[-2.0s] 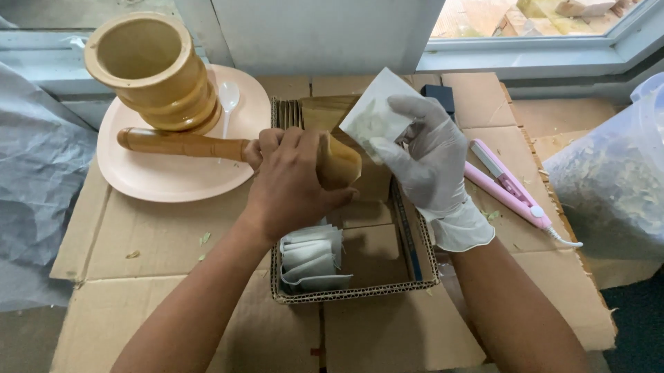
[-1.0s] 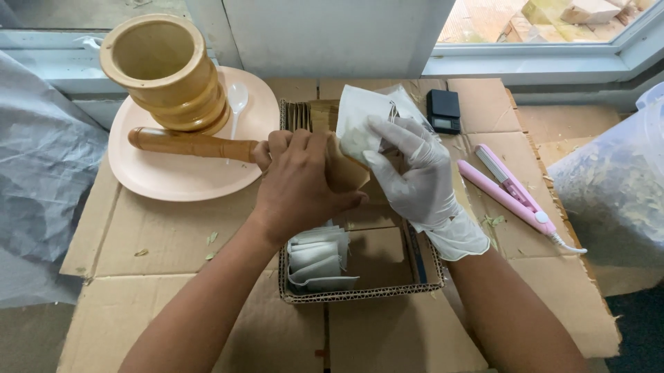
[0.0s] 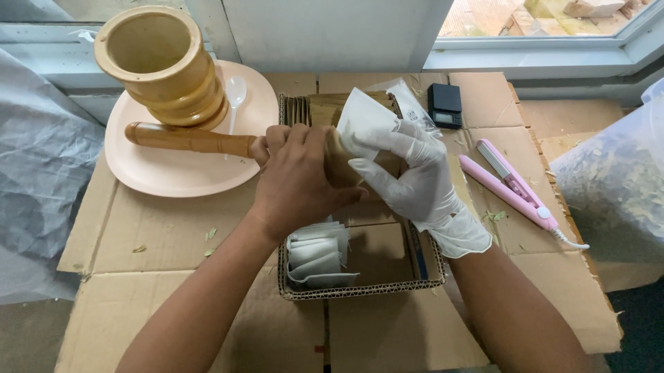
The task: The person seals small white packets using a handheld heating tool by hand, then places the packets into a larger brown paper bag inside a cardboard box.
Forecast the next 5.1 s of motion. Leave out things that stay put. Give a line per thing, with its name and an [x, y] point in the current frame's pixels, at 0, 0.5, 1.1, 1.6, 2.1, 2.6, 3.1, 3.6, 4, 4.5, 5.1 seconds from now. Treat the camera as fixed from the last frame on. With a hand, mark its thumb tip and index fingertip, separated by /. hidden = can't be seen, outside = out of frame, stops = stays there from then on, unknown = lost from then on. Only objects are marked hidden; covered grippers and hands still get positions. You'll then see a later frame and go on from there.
white tea sachet: [362, 120] [359, 120] [351, 130] [360, 139] [357, 141] [357, 144] [370, 137] [363, 143] [366, 143] [364, 137] [369, 141]
brown paper pouch: [343, 162] [342, 156] [341, 158] [344, 161] [343, 164] [343, 165] [350, 155] [346, 158] [348, 159] [352, 168] [348, 175]
left hand: [365, 195]/[328, 137] [366, 191]/[327, 131] [353, 186]/[327, 127] [357, 180]/[328, 151] [354, 186]/[324, 148] [364, 189]/[326, 148] [364, 201]/[330, 133] [343, 180]/[326, 146] [348, 181]/[326, 141] [330, 144]/[333, 147] [327, 153]/[336, 155]
right hand: [356, 161]/[363, 135] [347, 177]/[352, 146] [345, 176]/[358, 116] [347, 173]/[375, 101] [346, 168]/[369, 105] [351, 167]/[362, 112] [357, 156]/[380, 101] [348, 171]/[382, 102] [355, 172]/[381, 98] [357, 168]/[380, 97] [368, 152]/[383, 98]

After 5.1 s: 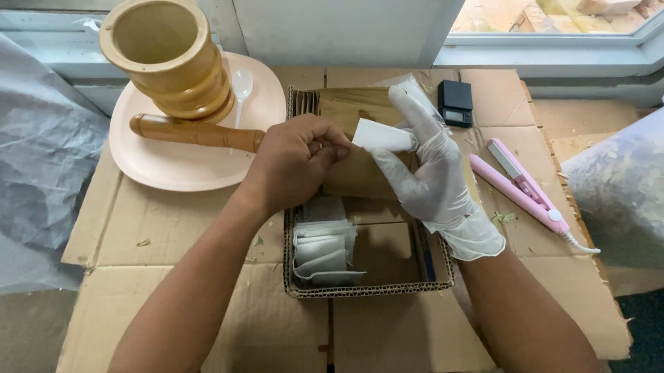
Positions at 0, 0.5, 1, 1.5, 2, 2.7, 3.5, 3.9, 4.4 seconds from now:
white tea sachet: [381, 138] [370, 147] [383, 138] [425, 110] [420, 114] [401, 123] [403, 133] [405, 138] hidden
brown paper pouch: [358, 172] [352, 168] [356, 158] [370, 140] [373, 134] [360, 139] [370, 146] stops
left hand: [336, 149]/[346, 151] [326, 144]/[332, 157] [349, 153]/[343, 137] [352, 179]/[350, 118] [367, 199]/[370, 95] [330, 173]/[354, 95] [367, 186]/[373, 108] [353, 186]/[368, 102] [370, 189]/[368, 100]
right hand: [379, 149]/[397, 94] [360, 178]/[380, 99] [365, 157]/[390, 96] [395, 132]/[438, 82] [390, 150]/[447, 73] [396, 135]/[424, 69] [363, 180]/[400, 88] [371, 158]/[423, 74] [376, 146]/[437, 70]

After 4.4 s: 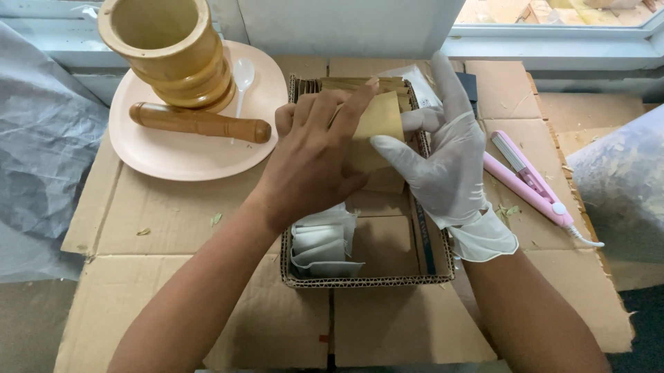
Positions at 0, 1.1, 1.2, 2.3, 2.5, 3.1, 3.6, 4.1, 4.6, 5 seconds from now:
brown paper pouch: [368, 133] [365, 126] [365, 123] [370, 160] [369, 161] [369, 156] [370, 134] stops
pink heat-sealing iron: [524, 180] [524, 180] [524, 180] [524, 180] [524, 180] [524, 180] [524, 180] [524, 180] [524, 180] [518, 164]
left hand: [372, 180]/[371, 88] [373, 171]/[357, 80] [381, 171]/[354, 74] [354, 141]/[349, 144] [353, 136]/[349, 145] [349, 149]/[341, 119] [383, 171]/[382, 118] [482, 166]/[477, 115] [501, 171]/[512, 144] [492, 174]/[498, 157]
right hand: [379, 135]/[443, 57] [390, 131]/[421, 67] [395, 130]/[432, 63] [389, 139]/[392, 102] [391, 150]/[397, 115] [388, 150]/[401, 113] [402, 153]/[405, 123] [501, 146]/[522, 101] [525, 174]/[548, 135] [502, 182]/[524, 153]

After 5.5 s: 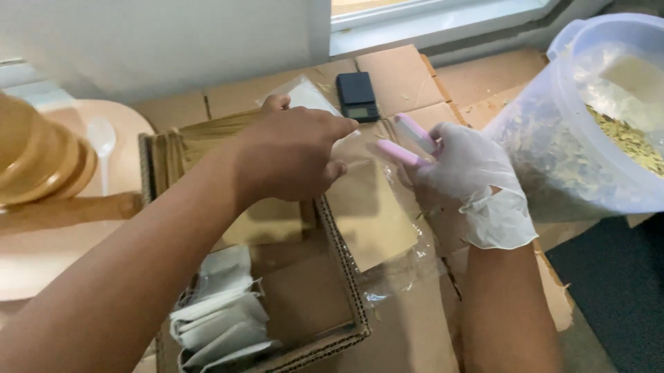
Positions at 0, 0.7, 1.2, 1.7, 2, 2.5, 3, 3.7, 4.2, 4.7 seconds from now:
brown paper pouch: [265, 216] [269, 197] [262, 205] [261, 216] [262, 220] [265, 218] [266, 219] [265, 219] [266, 219] [271, 215]
pink heat-sealing iron: [417, 150] [393, 175] [364, 203] stops
left hand: [342, 163]/[352, 136] [233, 191]/[248, 157] [222, 211]/[224, 204] [232, 201]/[221, 208] [236, 199]/[232, 197] [222, 198]/[225, 210] [212, 200]/[239, 184] [216, 203]/[236, 195] [231, 202]/[235, 202] [215, 211]/[225, 211]
right hand: [407, 172]/[430, 145] [282, 164]/[269, 141] [274, 183]/[243, 163] [246, 185]/[217, 142] [242, 177]/[220, 127] [264, 198]/[211, 151] [284, 216]/[218, 155] [266, 204]/[208, 141] [245, 223]/[208, 139] [277, 191]/[228, 141]

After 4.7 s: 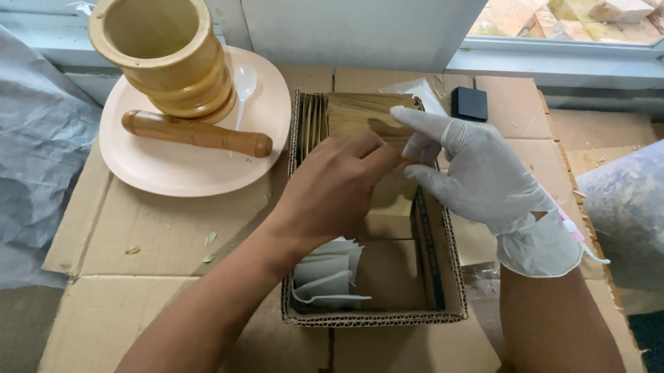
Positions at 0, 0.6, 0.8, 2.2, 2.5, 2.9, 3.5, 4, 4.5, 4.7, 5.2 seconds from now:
brown paper pouch: [391, 190] [382, 165] [382, 165] [382, 165] [382, 165] [379, 171] [373, 179] [377, 182] stops
pink heat-sealing iron: [555, 209] [555, 209] [555, 209] [534, 184] [538, 182] [539, 151] [428, 119] [426, 141] [418, 146] [413, 150] [408, 158]
left hand: [360, 169]/[374, 170] [362, 157]/[374, 141] [360, 162]/[369, 142] [540, 231]/[520, 179] [550, 226]/[527, 176] [524, 226]/[505, 147] [339, 172]/[340, 136] [353, 168]/[347, 141] [356, 152]/[352, 143] [359, 152]/[351, 123] [361, 166]/[357, 122]
right hand: [413, 169]/[395, 112] [408, 167]/[401, 110] [406, 162]/[405, 109] [527, 203]/[539, 196] [534, 201]/[547, 193] [521, 179]/[533, 128] [402, 140]/[433, 73] [404, 158]/[430, 113] [405, 163]/[414, 122] [404, 164]/[412, 128] [396, 171]/[405, 136]

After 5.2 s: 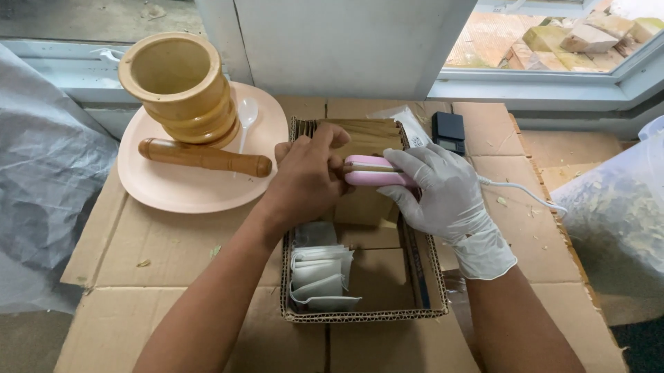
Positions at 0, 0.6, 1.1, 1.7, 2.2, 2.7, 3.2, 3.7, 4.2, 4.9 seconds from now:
brown paper pouch: [365, 199] [367, 200] [366, 201] [367, 197] [368, 200] [371, 204] [374, 201] [378, 202] stops
left hand: [350, 183]/[344, 144] [352, 184]/[347, 149] [361, 194]/[351, 157] [357, 187]/[349, 161] [355, 186]/[347, 168] [372, 185]/[367, 157] [371, 187]/[367, 169] [381, 190]/[365, 172] [375, 195]/[374, 162] [384, 191]/[374, 159]
right hand: [379, 184]/[385, 154] [381, 183]/[385, 161] [380, 180]/[383, 163] [379, 175]/[382, 159] [373, 177]/[372, 158] [382, 179]/[381, 157] [380, 180]/[378, 161] stops

